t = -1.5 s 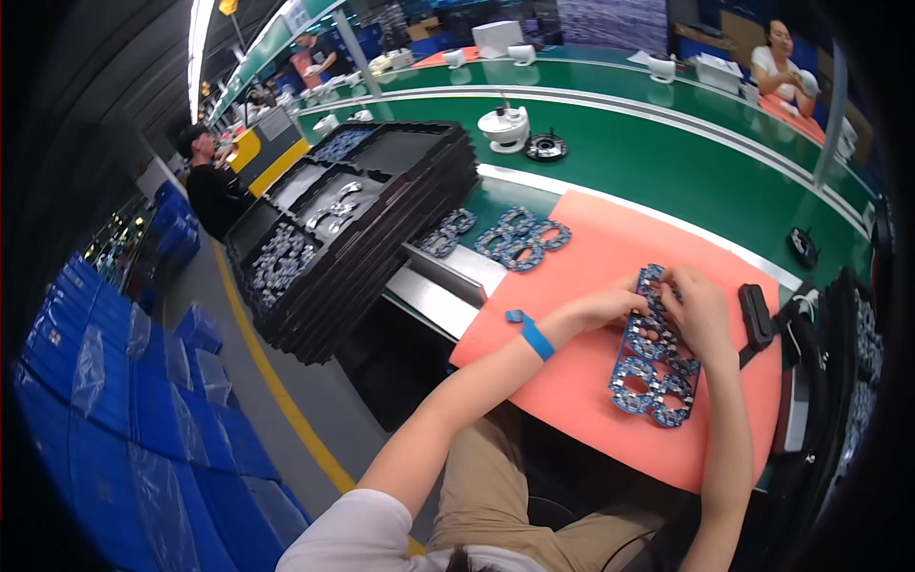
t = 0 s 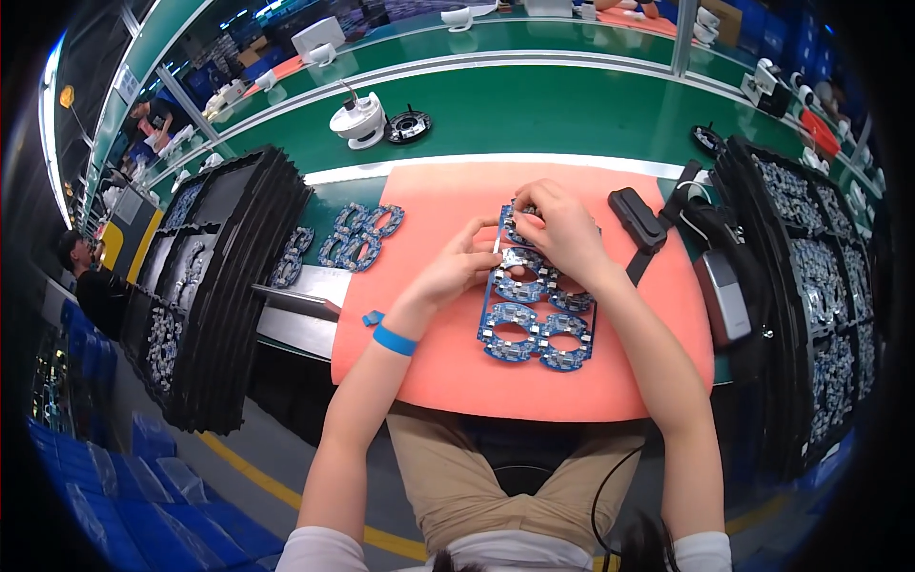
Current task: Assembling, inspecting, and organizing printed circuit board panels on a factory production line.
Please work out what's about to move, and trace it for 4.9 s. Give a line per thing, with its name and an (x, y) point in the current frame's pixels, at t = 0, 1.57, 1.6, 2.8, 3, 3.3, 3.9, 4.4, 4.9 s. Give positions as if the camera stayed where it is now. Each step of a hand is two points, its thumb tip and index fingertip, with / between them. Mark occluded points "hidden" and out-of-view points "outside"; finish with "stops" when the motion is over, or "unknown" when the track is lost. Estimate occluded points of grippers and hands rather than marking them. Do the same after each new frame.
blue circuit board panel: (545, 285) (529, 256) stops
left hand: (502, 255)/(508, 224) (476, 234)/(483, 210) (477, 233)/(485, 211) stops
right hand: (522, 218)/(526, 209) (530, 222)/(526, 213) (526, 228)/(524, 218) (502, 249)/(499, 237) (497, 255)/(497, 245) (502, 243)/(505, 232) (511, 256)/(513, 245) (540, 248)/(538, 239) (534, 249)/(543, 236)

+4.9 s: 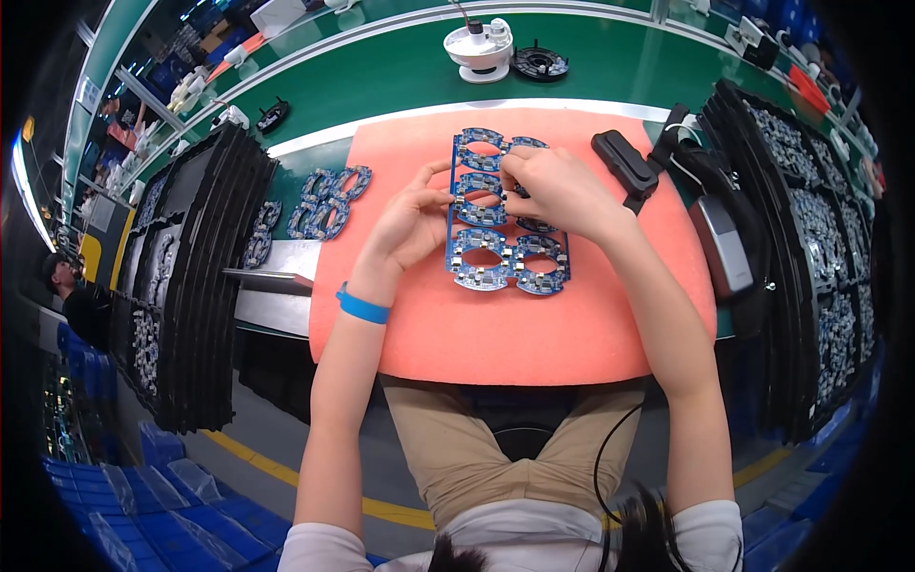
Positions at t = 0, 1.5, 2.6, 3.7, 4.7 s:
blue circuit board panel: (509, 209) (495, 196) (493, 196) (493, 198) (498, 210)
left hand: (449, 193)/(463, 159) (441, 197)/(438, 152) (442, 201)/(437, 155) (445, 197)/(442, 158) (447, 191)/(442, 163)
right hand: (513, 199)/(522, 184) (503, 190)/(507, 177) (515, 184)/(515, 174) (522, 193)/(518, 174) (530, 188)/(527, 175)

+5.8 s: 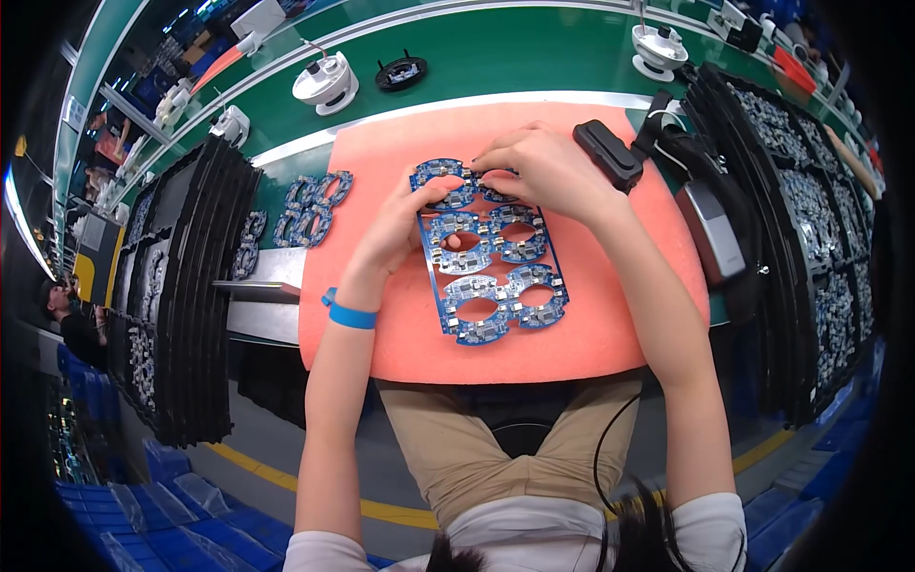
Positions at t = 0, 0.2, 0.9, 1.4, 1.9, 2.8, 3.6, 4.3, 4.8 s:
blue circuit board panel: (488, 243) (492, 246) (494, 247) (491, 247) (490, 245) (466, 202) (459, 202) stops
left hand: (440, 184)/(446, 171) (443, 188)/(447, 173) (446, 193)/(450, 178) (445, 193)/(453, 178) (439, 179)/(451, 172) (411, 170)/(432, 165) (410, 177)/(420, 163) (407, 174)/(414, 167) (413, 176)/(409, 167)
right hand: (497, 182)/(489, 167) (496, 186)/(490, 176) (496, 189)/(496, 180) (490, 196)/(492, 179) (479, 186)/(477, 175) (515, 160)/(512, 156) (520, 190)/(516, 179) (511, 198)/(514, 185) (497, 204)/(495, 196)

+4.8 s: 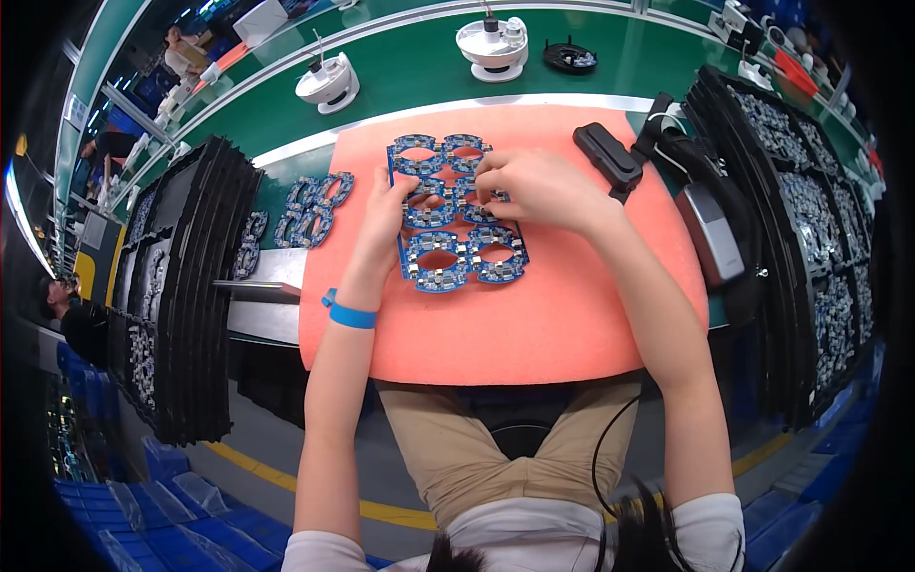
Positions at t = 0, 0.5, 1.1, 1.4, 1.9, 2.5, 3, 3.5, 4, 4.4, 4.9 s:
blue circuit board panel: (455, 206) (455, 202) (460, 212) (459, 212) (430, 174) stops
left hand: (413, 178)/(410, 169) (410, 179)/(410, 167) (418, 182)/(420, 163) (418, 179)/(418, 164) (390, 176)/(396, 155) (381, 177)/(396, 159) (381, 178)/(399, 161) (381, 180)/(400, 160) (383, 179)/(404, 162) (388, 180)/(412, 161) (389, 176)/(412, 162)
right hand: (496, 206)/(495, 199) (512, 148)/(504, 141) (509, 163)/(504, 156) (505, 157)/(507, 147) (493, 191)/(486, 185) (502, 204)/(497, 198) (490, 210)/(496, 197) (466, 213)/(461, 202) (455, 217)/(454, 205) (444, 213)/(452, 203) (428, 216)/(437, 207)

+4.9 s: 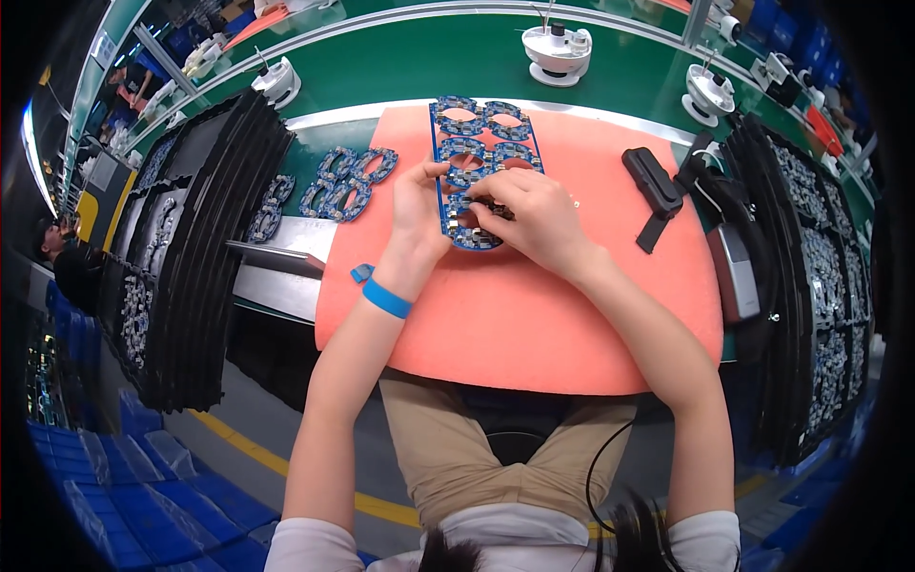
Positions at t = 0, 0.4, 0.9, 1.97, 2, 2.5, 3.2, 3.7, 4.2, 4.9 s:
right hand: (480, 210)/(490, 202) (477, 213)/(481, 201) (469, 220)/(469, 210) (488, 234)/(492, 220) (488, 233)/(492, 221) (509, 213)/(510, 204) (519, 213)/(516, 202) (519, 232)/(524, 221) (543, 224)/(542, 214) (540, 226)/(540, 215)

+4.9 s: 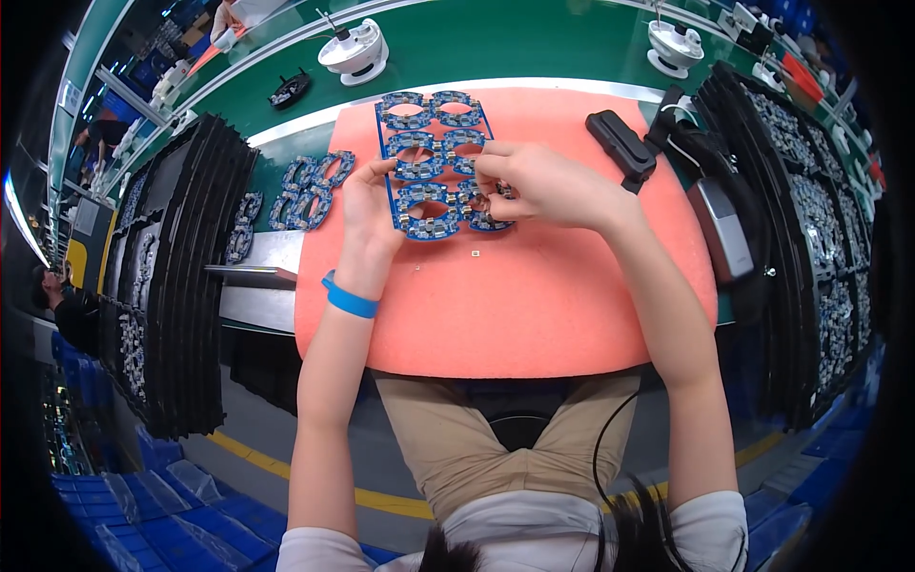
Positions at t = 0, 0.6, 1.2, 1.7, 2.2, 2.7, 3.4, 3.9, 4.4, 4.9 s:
blue circuit board panel: (440, 156) (439, 153) (436, 153) (435, 152) (435, 153) (423, 139) (434, 66) (428, 70) (470, 68) (491, 97)
left hand: (387, 161)/(413, 144) (386, 162)/(413, 145) (384, 160)/(409, 147) (382, 159)/(405, 146) (382, 160)/(408, 145) (371, 160)/(391, 138) (398, 133)/(429, 128) (435, 153)/(418, 144) (463, 173)/(457, 150) (456, 178)/(464, 152)
right hand: (502, 206)/(500, 194) (504, 198)/(488, 191) (528, 174)/(516, 168) (517, 188)/(510, 184) (514, 196)/(512, 185) (501, 123)/(502, 131) (512, 96)/(493, 88) (506, 100)/(487, 95) (556, 76)/(535, 77) (573, 64)/(556, 83)

